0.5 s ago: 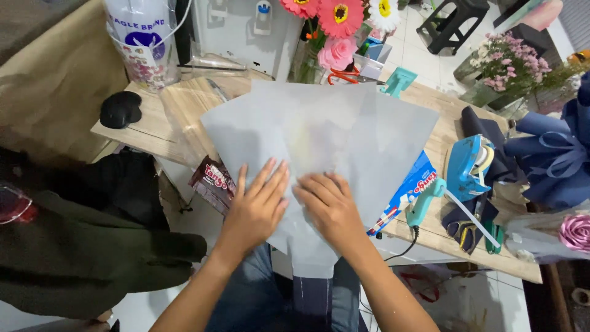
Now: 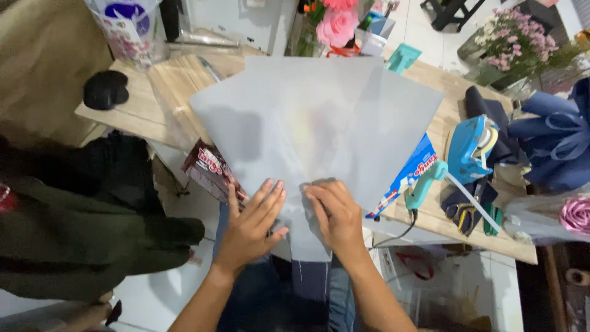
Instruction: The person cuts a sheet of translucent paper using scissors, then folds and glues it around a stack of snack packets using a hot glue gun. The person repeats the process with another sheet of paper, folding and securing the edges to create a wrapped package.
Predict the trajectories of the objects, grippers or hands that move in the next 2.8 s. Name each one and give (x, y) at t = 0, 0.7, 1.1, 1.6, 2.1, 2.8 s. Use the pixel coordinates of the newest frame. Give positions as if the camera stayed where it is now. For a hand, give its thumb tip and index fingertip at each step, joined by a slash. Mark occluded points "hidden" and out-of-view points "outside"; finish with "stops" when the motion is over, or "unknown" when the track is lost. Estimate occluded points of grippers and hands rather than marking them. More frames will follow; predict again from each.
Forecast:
snack bouquet wrapped in translucent paper: (312, 152) (311, 157) (312, 158) (305, 160) (310, 163) (418, 181)
left hand: (291, 229)/(288, 193) (267, 213)/(271, 206) (275, 229)/(281, 205) (336, 261)/(337, 224) (343, 256)/(340, 222) (368, 287)/(346, 232)
right hand: (308, 191)/(304, 189) (321, 208)/(321, 206) (329, 216)/(328, 212) (335, 252)/(330, 237) (328, 236)/(314, 227) (363, 275)/(385, 241)

